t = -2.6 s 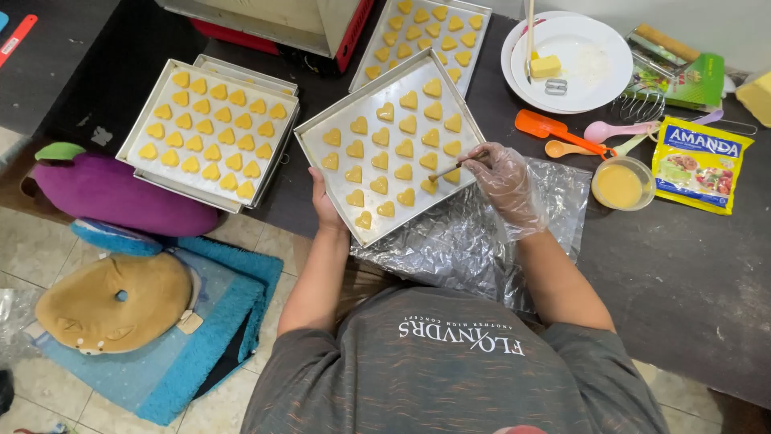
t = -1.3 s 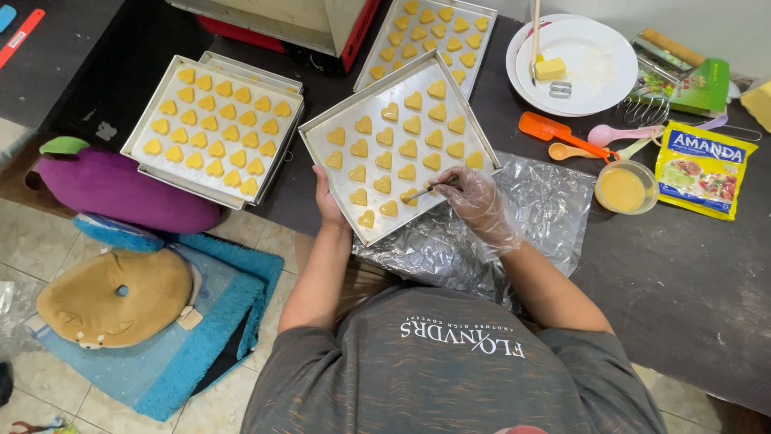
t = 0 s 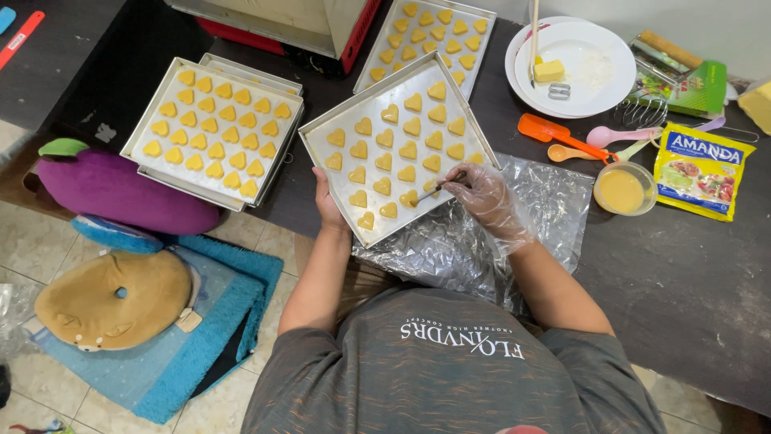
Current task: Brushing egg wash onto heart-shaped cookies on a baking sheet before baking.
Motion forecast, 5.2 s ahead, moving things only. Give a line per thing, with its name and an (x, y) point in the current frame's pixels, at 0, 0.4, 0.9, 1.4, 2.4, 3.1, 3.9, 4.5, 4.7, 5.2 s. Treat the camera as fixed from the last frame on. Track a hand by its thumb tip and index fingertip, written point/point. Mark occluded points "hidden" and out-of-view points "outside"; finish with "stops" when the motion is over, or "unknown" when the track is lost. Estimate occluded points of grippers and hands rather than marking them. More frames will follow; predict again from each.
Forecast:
small pastry brush: (437, 188) (475, 159) (718, 166) (689, 185) (678, 190) (689, 186) (682, 163) (394, 198) (400, 194) (405, 192)
right hand: (441, 186)/(444, 177) (479, 156)/(486, 150) (757, 161)/(763, 160) (710, 182)/(703, 185) (690, 182)/(684, 185) (717, 187)/(706, 188) (706, 167)/(714, 174) (399, 196)/(400, 185) (402, 191)/(405, 182) (408, 186)/(410, 181)

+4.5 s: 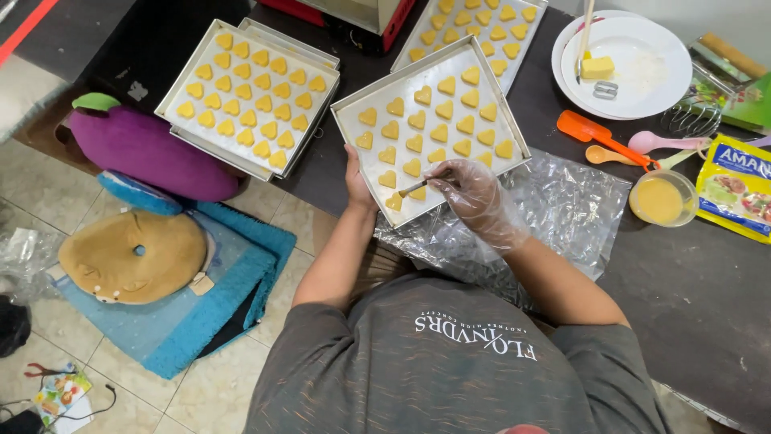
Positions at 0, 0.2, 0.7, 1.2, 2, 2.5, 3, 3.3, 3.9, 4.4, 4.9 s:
small pastry brush: (424, 183) (431, 180) (435, 178) (440, 181) (463, 165) (432, 157) (441, 147) (438, 157) (444, 153) stops
right hand: (429, 181)/(432, 170) (433, 177)/(437, 168) (438, 173)/(441, 167) (441, 178)/(445, 172) (467, 162)/(470, 157) (431, 157)/(436, 149) (443, 145)/(447, 139) (443, 153)/(447, 148) (447, 152)/(453, 145) (452, 146)/(457, 142) (445, 147)/(449, 143)

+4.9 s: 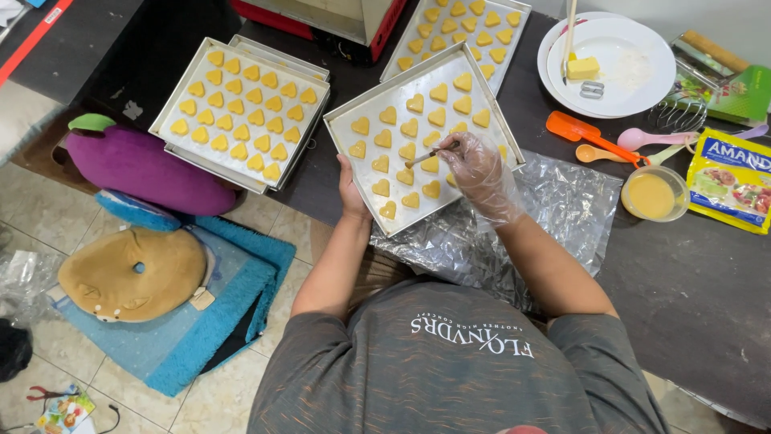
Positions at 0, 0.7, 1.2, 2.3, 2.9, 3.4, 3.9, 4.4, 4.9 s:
small pastry brush: (432, 153) (427, 165) (616, 126) (710, 202) (709, 193) (717, 194) (724, 203) (665, 148) (469, 128)
right hand: (435, 152)/(440, 148) (430, 161)/(435, 156) (638, 130)/(652, 119) (728, 195)/(720, 195) (723, 197)/(711, 196) (737, 199)/(725, 198) (764, 206)/(757, 207) (683, 151)/(701, 148) (481, 127)/(486, 119)

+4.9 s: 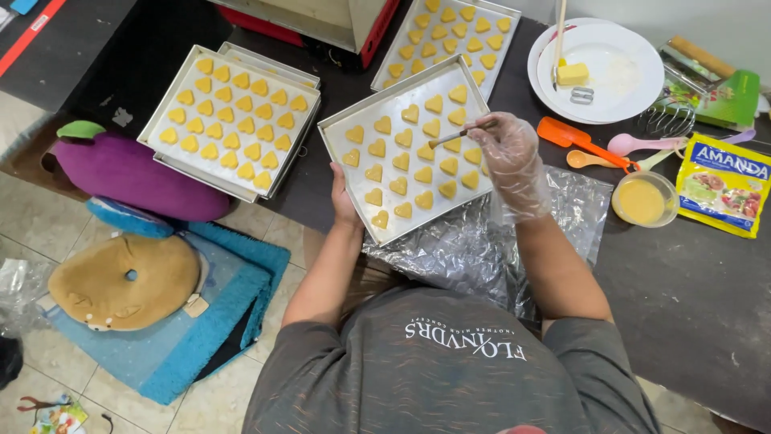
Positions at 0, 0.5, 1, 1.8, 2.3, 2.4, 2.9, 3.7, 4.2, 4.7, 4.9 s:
metal baking tray of heart cookies: (416, 148) (415, 149) (416, 149) (416, 149) (419, 149) (420, 149) (424, 147) (426, 154) (430, 190) (450, 172) (458, 143)
small pastry brush: (459, 134) (444, 140) (460, 130) (456, 142) (616, 122) (692, 143) (694, 201) (664, 218) stops
left hand: (331, 157)/(366, 137) (331, 157)/(366, 137) (331, 157)/(365, 137) (330, 156)/(364, 137) (334, 162)/(366, 136) (335, 161)/(366, 136) (338, 161)/(369, 131) (336, 156)/(371, 132) (328, 160)/(374, 147) (341, 126)/(395, 115) (353, 86)/(412, 84)
right hand: (471, 133)/(476, 124) (445, 135)/(447, 130) (472, 126)/(471, 121) (465, 139)/(466, 132) (632, 123)/(640, 119) (717, 140)/(724, 143) (717, 204)/(720, 208) outside (556, 197)/(543, 194) (522, 161)/(499, 157) (551, 137)/(526, 139)

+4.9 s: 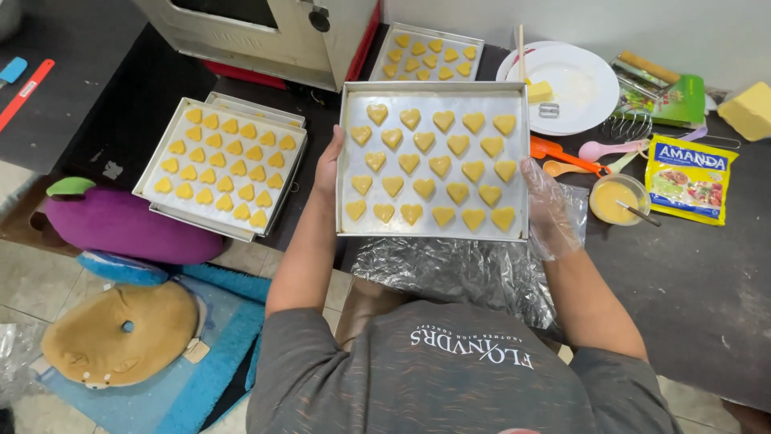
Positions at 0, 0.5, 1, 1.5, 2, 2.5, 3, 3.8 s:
metal baking tray of heart cookies: (432, 160) (451, 103) (437, 66) (423, 74) stops
left hand: (332, 118)/(386, 111) (334, 64)/(384, 70) (327, 113)/(330, 104) (341, 106)/(336, 100) (343, 105)/(339, 100) (342, 103)/(337, 99) (342, 107)/(338, 103) (131, 204)/(116, 202)
right hand: (514, 146)/(493, 151) (537, 104)/(513, 89) (513, 68)/(508, 75) (483, 72)/(488, 82) (484, 75)/(490, 84) (472, 78)/(482, 91) (469, 86)/(483, 102) (471, 113)/(467, 103)

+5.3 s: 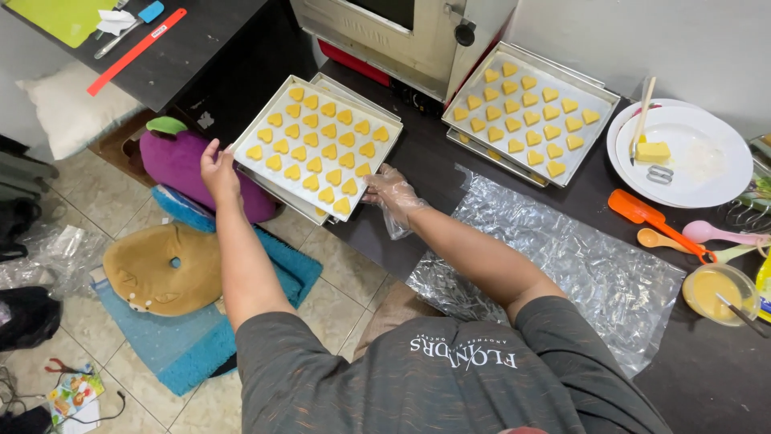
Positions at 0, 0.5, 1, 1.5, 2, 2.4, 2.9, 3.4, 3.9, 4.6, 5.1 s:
metal baking tray of heart cookies: (316, 146) (328, 165) (497, 206) (593, 247) (564, 249) (531, 197) (527, 194) (526, 192) (522, 196) (533, 239) (541, 191)
small pastry brush: (741, 315) (741, 315) (741, 315) (741, 315) (741, 315) (741, 315) (740, 314) (741, 314) (757, 313) (767, 322) (767, 322)
left hand: (228, 152)/(214, 139) (208, 216)/(202, 202) (356, 212)/(381, 196) (482, 210)/(521, 213) (486, 217)/(530, 218) (455, 195)/(491, 179) (448, 191)/(484, 176) (452, 202)/(480, 181) (424, 219)/(444, 190) (441, 257)/(449, 213) (476, 264)/(473, 215)
right hand: (362, 178)/(366, 170) (404, 191)/(403, 167) (592, 236)/(589, 203) (697, 284)/(692, 257) (709, 293)/(697, 263) outside outside outside (762, 306)/outside (678, 231)/(620, 209) (624, 237)/(594, 213)

